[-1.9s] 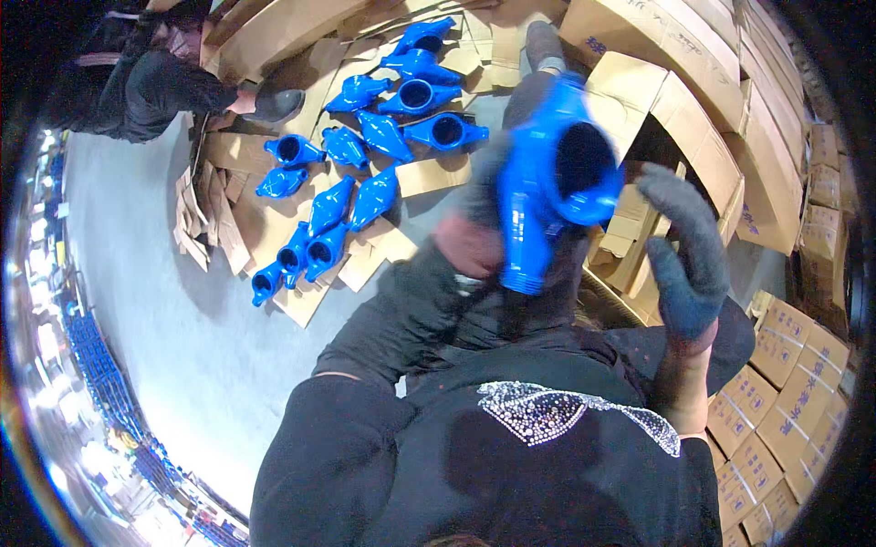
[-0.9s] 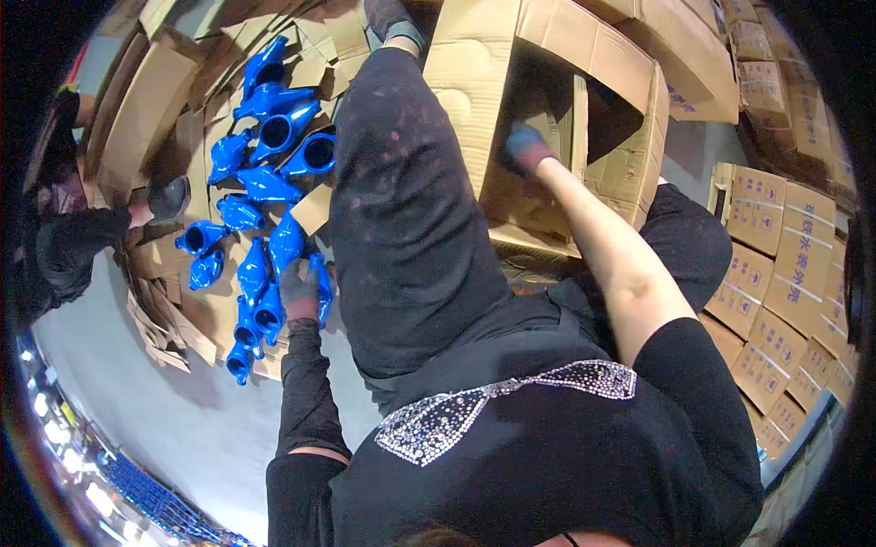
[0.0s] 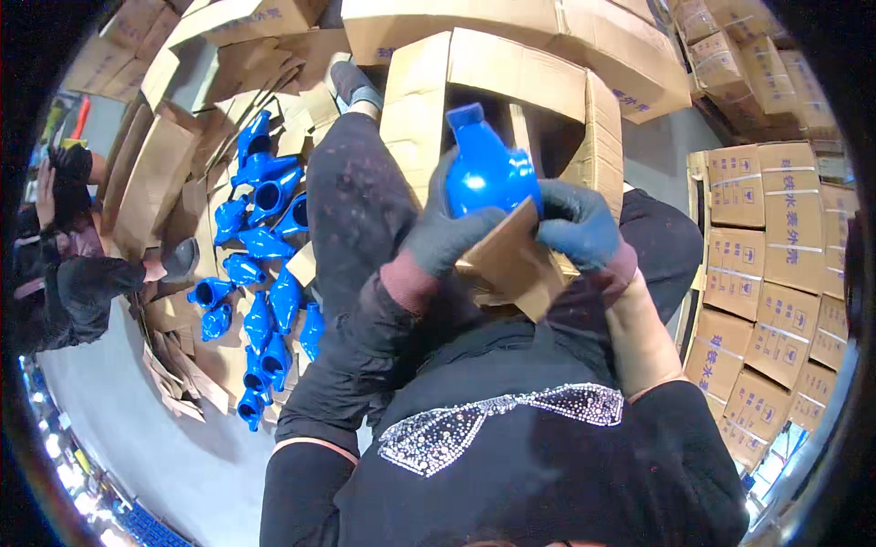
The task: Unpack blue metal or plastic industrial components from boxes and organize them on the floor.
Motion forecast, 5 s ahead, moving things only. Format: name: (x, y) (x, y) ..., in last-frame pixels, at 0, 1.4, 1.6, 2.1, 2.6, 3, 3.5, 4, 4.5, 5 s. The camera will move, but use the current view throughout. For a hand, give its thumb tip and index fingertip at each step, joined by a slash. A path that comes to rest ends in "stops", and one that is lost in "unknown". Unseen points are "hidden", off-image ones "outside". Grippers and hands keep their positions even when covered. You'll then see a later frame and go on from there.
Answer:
blue valve housing: (490, 174) (429, 175) (424, 179) (377, 237) (261, 263) (324, 252) hidden hidden hidden hidden
blue valve housing: hidden hidden hidden hidden hidden hidden hidden hidden (521, 147) (448, 138)
creased cardboard strip: (517, 260) (514, 196) (513, 193) hidden hidden hidden hidden hidden hidden hidden
crossed cardboard strips: hidden hidden hidden hidden hidden hidden hidden hidden (571, 181) (456, 235)
left hand: (497, 209)/(467, 148) (383, 166)/(455, 156) (379, 167)/(450, 155) (337, 245)/(405, 188) (274, 266)/(252, 256) (340, 259)/(313, 238) (340, 262)/(315, 250) (295, 207)/(284, 201) (393, 102)/(393, 89) (463, 170)/(457, 145)
right hand: (542, 232)/(517, 210) (527, 160)/(529, 129) (536, 154)/(538, 122) (481, 154)/(476, 106) (485, 155)/(476, 128) (487, 178)/(487, 167) (487, 177)/(490, 161) (489, 161)/(490, 162) (577, 151)/(563, 143) (499, 189)/(491, 151)

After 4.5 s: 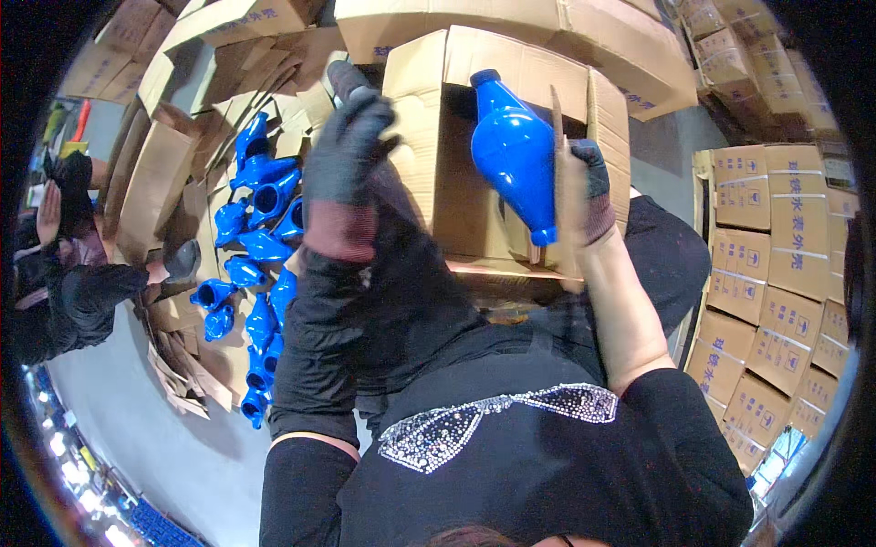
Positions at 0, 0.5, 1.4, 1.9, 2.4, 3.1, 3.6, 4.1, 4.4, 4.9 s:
blue valve housing: (515, 153) (424, 159) (383, 205) (401, 190) (389, 186) (402, 180) (419, 176) (430, 171) (428, 169) (402, 208)
crossed cardboard strips: (567, 189) (439, 256) (558, 80) (522, 92) (510, 91) (506, 97) (509, 104) (507, 109) (518, 110) (544, 100)
left hand: (376, 115)/(377, 99) (453, 181)/(448, 152) (370, 154)/(439, 148) (388, 164)/(462, 160) (384, 166)/(450, 153) (399, 170)/(451, 162) (418, 173)/(456, 166) (412, 175)/(458, 172) (408, 172)/(458, 167) (409, 180)/(457, 145)
right hand: (574, 157)/(558, 149) (489, 202)/(482, 160) (621, 127)/(609, 103) (578, 115)/(576, 95) (567, 118)/(568, 105) (561, 126)/(557, 110) (557, 128)/(558, 111) (554, 136)/(556, 115) (561, 133)/(566, 116) (593, 139)/(589, 120)

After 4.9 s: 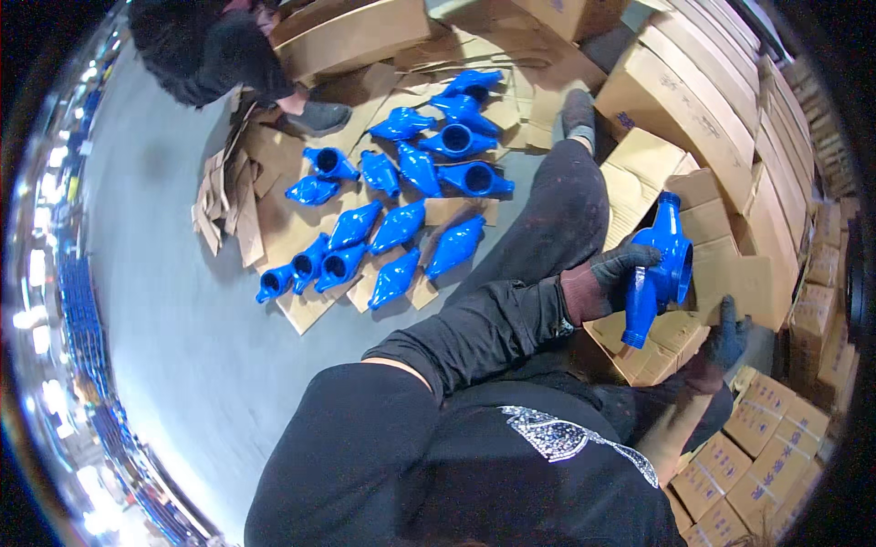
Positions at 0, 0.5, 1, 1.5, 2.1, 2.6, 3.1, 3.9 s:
blue valve housing: (658, 267) (583, 248) (368, 199) (300, 215) (285, 236) hidden hidden (297, 233)
crossed cardboard strips: (716, 260) (707, 205) (322, 177) (274, 239) (263, 254) hidden hidden hidden
left hand: (656, 250)/(674, 249) (547, 245)/(612, 225) (363, 188)/(405, 167) (287, 218)/(296, 217) (298, 256)/(288, 233) (342, 149)/(351, 132) (738, 78)/(767, 97) (732, 160)/(733, 168)
right hand: (720, 307)/(726, 293) (714, 271)/(730, 251) (603, 218)/(598, 186) (640, 219)/(636, 206) (630, 218)/(626, 204) (682, 269)/(680, 254) (662, 259)/(662, 246) (616, 244)/(610, 241)

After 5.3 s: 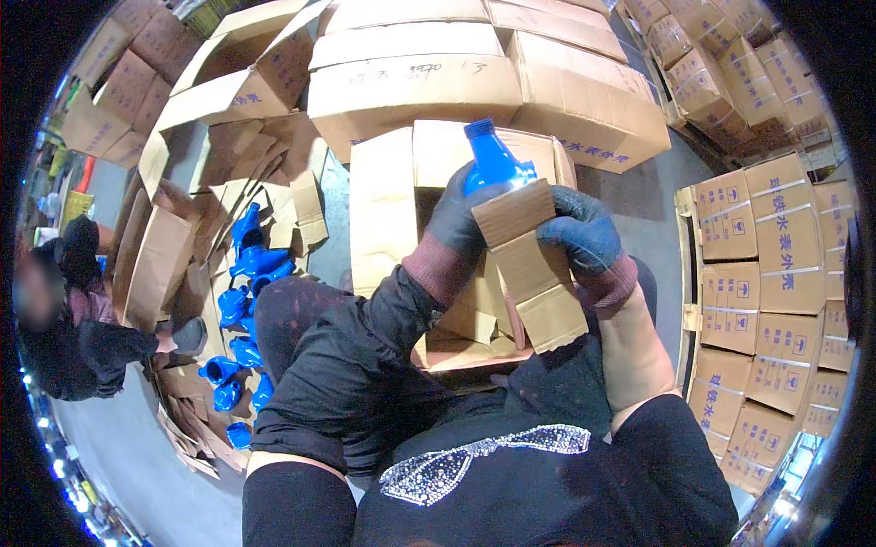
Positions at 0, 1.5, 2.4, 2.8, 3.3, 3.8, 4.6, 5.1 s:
blue valve housing: (495, 167) (496, 209) (499, 204) (499, 197) (483, 174) (318, 153) (193, 330) (215, 265)
creased cardboard strip: (531, 264) (570, 214) (580, 209) (550, 209) (521, 215) (279, 216) (220, 331) (199, 270)
left hand: (505, 184)/(499, 165) (505, 209)/(518, 194) (464, 165)/(498, 168) (505, 180)/(508, 170) (528, 185)/(510, 157) (242, 190)/(268, 153) (212, 319)/(197, 325) (221, 286)/(205, 268)
right hand: (546, 233)/(520, 201) (580, 180)/(577, 149) (593, 175)/(585, 148) (566, 189)/(559, 174) (556, 187)/(545, 148) (585, 170)/(571, 144) (487, 236)/(482, 220) (470, 265)/(470, 251)

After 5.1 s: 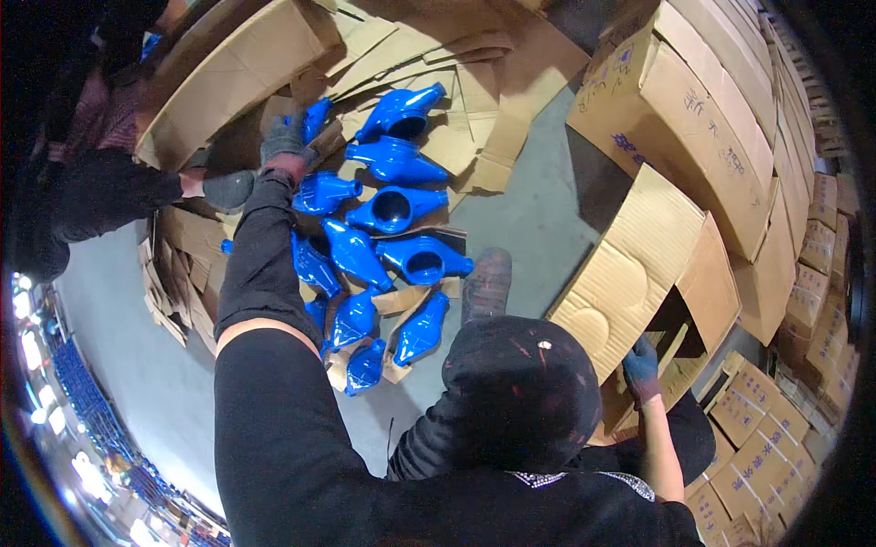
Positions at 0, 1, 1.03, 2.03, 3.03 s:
blue valve housing: (309, 120) hidden hidden (320, 150) (320, 150)
large cardboard divider: (668, 353) (589, 328) (585, 326) (574, 346) (574, 346)
left hand: (303, 152)/(292, 116) (746, 443)/(779, 373) (774, 468)/(807, 410) (748, 414)/(756, 378) (688, 446)/(712, 393)
right hand: (618, 341)/(621, 323) (601, 342)/(597, 324) (601, 345)/(596, 326) (605, 305)/(602, 305) (685, 437)/(687, 421)

